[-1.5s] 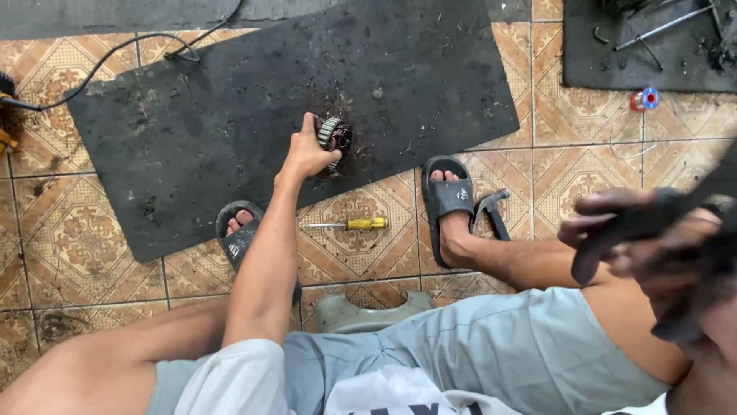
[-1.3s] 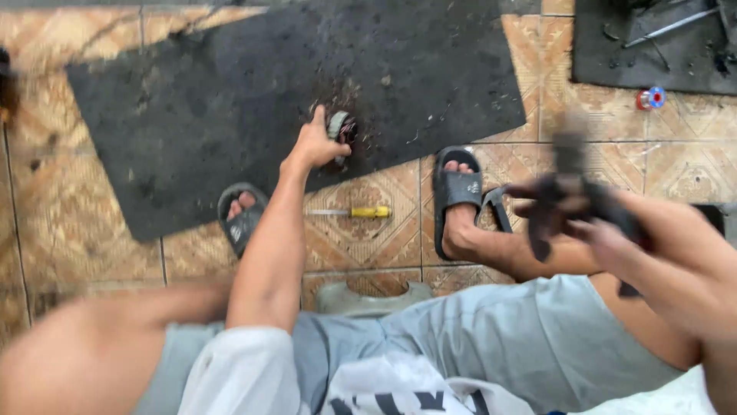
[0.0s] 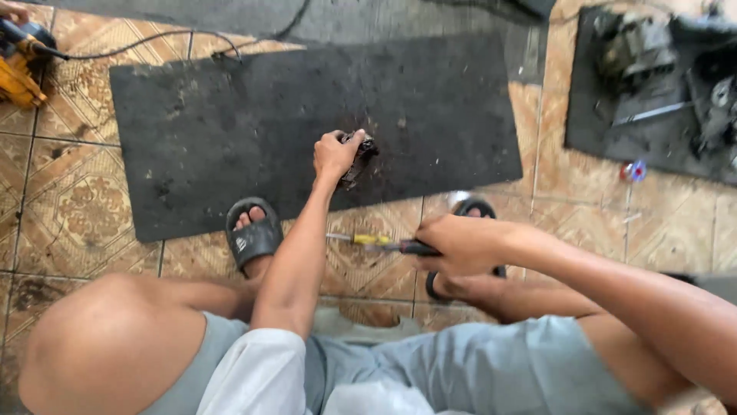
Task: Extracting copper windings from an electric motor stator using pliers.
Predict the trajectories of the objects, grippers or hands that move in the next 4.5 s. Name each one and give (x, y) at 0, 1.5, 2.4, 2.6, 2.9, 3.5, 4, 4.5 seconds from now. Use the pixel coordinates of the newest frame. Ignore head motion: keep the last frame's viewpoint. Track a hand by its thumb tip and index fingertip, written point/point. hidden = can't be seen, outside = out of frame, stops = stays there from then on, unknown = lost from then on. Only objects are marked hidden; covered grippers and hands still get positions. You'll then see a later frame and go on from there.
ring-shaped motor stator: (358, 156) (363, 165) (354, 152) (356, 152) (367, 146) (367, 143) (347, 156) (327, 170)
black-handled pliers: (412, 247) (382, 209) (379, 197) (379, 197) (385, 193) (392, 196) (393, 191) (379, 203)
left hand: (363, 133)/(349, 140) (369, 146)/(361, 147) (353, 121)/(348, 129) (365, 125)/(356, 131) (380, 130)/(366, 127) (372, 111)/(364, 122) (353, 146)/(346, 146) (311, 167)/(309, 168)
right hand: (414, 264)/(434, 257) (378, 208)/(384, 217) (371, 192)/(373, 202) (374, 190)/(375, 200) (378, 187)/(382, 200) (381, 191)/(385, 206) (384, 185)/(386, 199) (372, 206)/(377, 216)

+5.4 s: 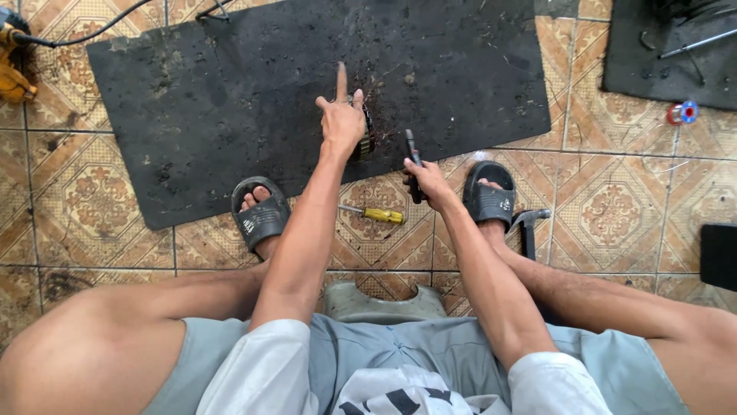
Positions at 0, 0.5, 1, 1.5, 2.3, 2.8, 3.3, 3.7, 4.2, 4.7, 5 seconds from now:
ring-shaped motor stator: (363, 129) (368, 135) (384, 134) (346, 129) (364, 125) (367, 125) (368, 124) (363, 124) stops
black-handled pliers: (412, 163) (420, 163) (420, 165) (396, 175) (390, 181) (389, 179) (389, 177) (379, 178) (379, 173) (365, 176) (362, 174)
left hand: (359, 91)/(338, 71) (374, 140)/(355, 101) (371, 142)/(367, 122) (364, 112)/(349, 108) (385, 108)/(364, 110) (406, 106)/(378, 104) (384, 103)/(366, 110) (373, 104)/(362, 112) (357, 94)/(349, 90) (362, 103)/(350, 96) (359, 104)/(357, 111)
right hand: (405, 160)/(406, 172) (411, 154)/(410, 166) (412, 158)/(412, 169) (386, 176)/(390, 185) (375, 185)/(383, 197) (379, 185)/(384, 195) (376, 180)/(384, 194) (373, 180)/(381, 192) (371, 178)/(387, 188) (366, 166)/(357, 183) (364, 161)/(373, 180)

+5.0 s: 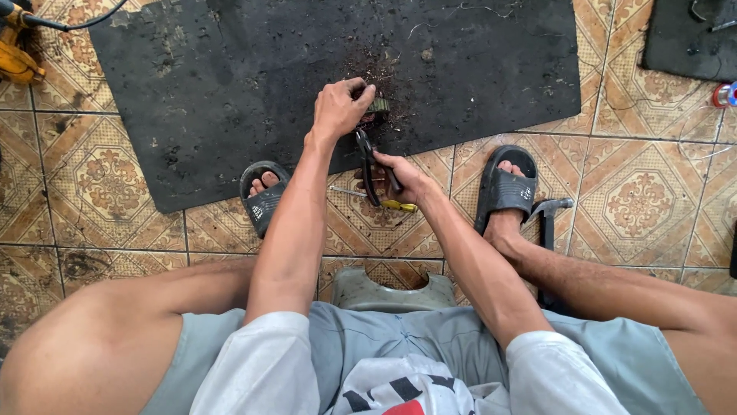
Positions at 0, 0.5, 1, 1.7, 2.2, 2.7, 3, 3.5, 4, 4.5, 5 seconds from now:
ring-shaped motor stator: (371, 112) (371, 113) (371, 122) (374, 122) (376, 117) (370, 124) (370, 125) (370, 127) (370, 125) (372, 109) (371, 119)
black-handled pliers: (371, 163) (370, 157) (371, 161) (368, 158) (371, 160) (365, 166) (370, 164) (370, 164) (362, 171) (376, 147) (369, 167)
left hand: (369, 87)/(367, 94) (374, 88)/(370, 90) (380, 103)/(372, 114) (380, 107)/(370, 115) (383, 98)/(369, 107) (374, 105)/(360, 115) (379, 111)/(365, 120) (375, 115)/(360, 123) (374, 110)/(360, 120) (373, 93)/(361, 84) (372, 105)/(360, 117)
right hand: (373, 149)/(383, 170) (374, 142)/(379, 163) (373, 141)/(363, 159) (369, 143)/(377, 164) (367, 143)/(367, 161) (365, 150)/(358, 170) (371, 146)/(361, 165) (371, 145)/(376, 161) (358, 153)/(359, 170) (366, 142)/(368, 162) (371, 147)/(379, 166)

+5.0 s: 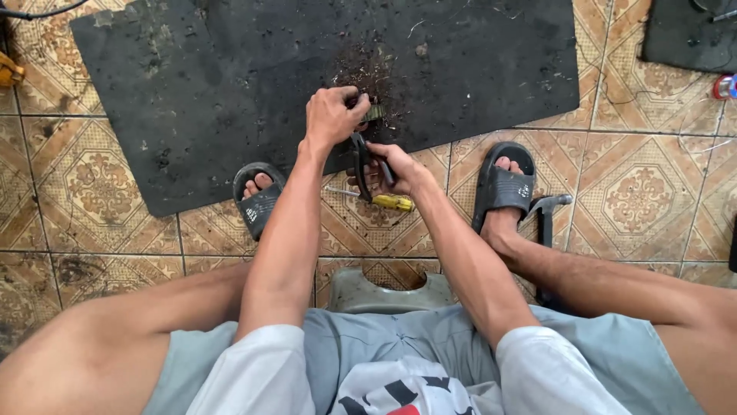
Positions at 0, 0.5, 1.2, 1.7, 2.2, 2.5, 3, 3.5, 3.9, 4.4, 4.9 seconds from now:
ring-shaped motor stator: (367, 114) (369, 120) (368, 106) (365, 104) (369, 108) (365, 98) (358, 100) (351, 103) (358, 100) (357, 107) (360, 107)
black-handled pliers: (366, 163) (366, 162) (364, 148) (373, 156) (372, 156) (366, 140) (366, 137) (367, 156) (369, 157) (379, 150) (371, 144)
left hand: (368, 99)/(356, 112) (369, 102)/(354, 114) (363, 84)/(356, 86) (361, 84)/(351, 82) (367, 91)/(361, 103) (358, 80)/(356, 100) (348, 74)/(348, 91) (339, 69)/(333, 99) (347, 73)/(339, 103) (345, 79)/(335, 108) (347, 81)/(340, 108)
right hand: (368, 142)/(376, 161) (364, 140)/(371, 159) (358, 155)/(365, 171) (368, 144)/(370, 165) (365, 137)/(372, 156) (361, 150)/(375, 158) (359, 144)/(375, 158) (363, 164)/(377, 175) (362, 166)/(379, 179) (376, 145)/(377, 160) (361, 146)/(367, 159)

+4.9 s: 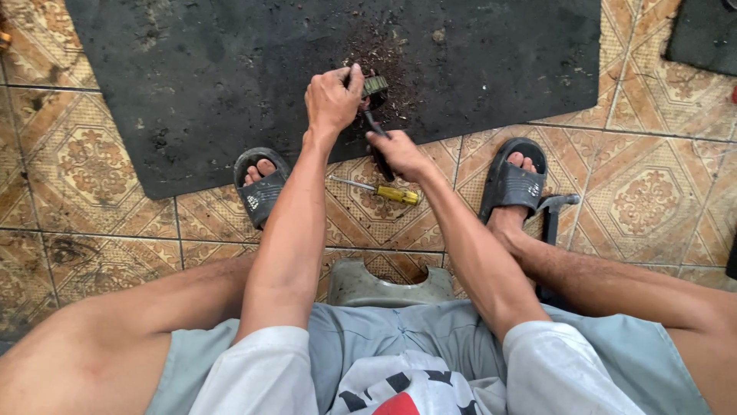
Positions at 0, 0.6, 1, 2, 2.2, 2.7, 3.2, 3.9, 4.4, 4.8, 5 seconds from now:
ring-shaped motor stator: (368, 93) (369, 96) (368, 100) (368, 100) (365, 103) (370, 104) (371, 108) (368, 101) stops
black-handled pliers: (378, 134) (367, 144) (391, 148) (373, 142) (398, 146) (387, 139) (376, 143) (385, 154) (406, 155) (389, 149) (392, 147)
left hand: (357, 65)/(348, 94) (357, 72)/(344, 100) (358, 73)/(342, 102) (356, 77)/(345, 103) (349, 78)/(336, 106) (358, 82)/(343, 109) (360, 84)/(344, 110) (352, 72)/(341, 101) (359, 77)/(346, 104) (354, 69)/(339, 99) (354, 68)/(338, 98)
right hand: (368, 135)/(373, 149) (365, 165)/(377, 169) (382, 155)/(394, 162) (369, 157)/(379, 164) (389, 149)/(392, 159) (382, 135)/(383, 152) (370, 130)/(372, 141) (387, 167)/(389, 176) (396, 160)/(415, 166) (381, 154)/(394, 162) (382, 154)/(395, 160)

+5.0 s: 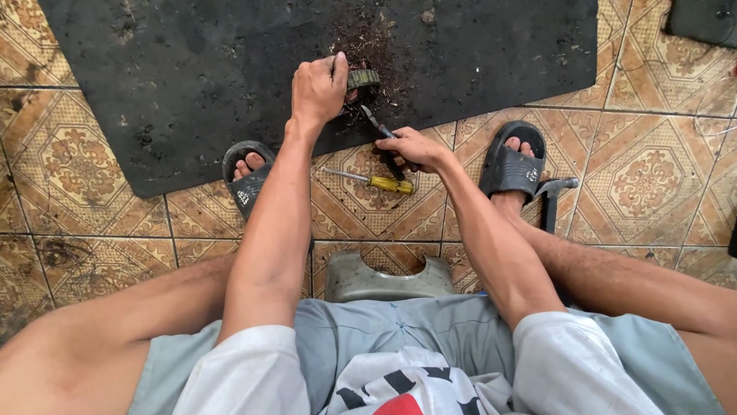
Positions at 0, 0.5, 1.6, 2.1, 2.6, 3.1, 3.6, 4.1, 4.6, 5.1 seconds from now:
black-handled pliers: (385, 136) (385, 136) (380, 130) (368, 149) (393, 161) (378, 140) (367, 138) (391, 141) (383, 125) (390, 162)
right hand: (376, 144)/(388, 149) (374, 141)/(389, 148) (370, 134)/(385, 139) (375, 166)/(387, 169) (394, 174)/(407, 177) (370, 147)/(387, 151) (372, 157)/(381, 160) (384, 155)/(402, 158) (376, 139)/(397, 144) (396, 176)/(409, 181)

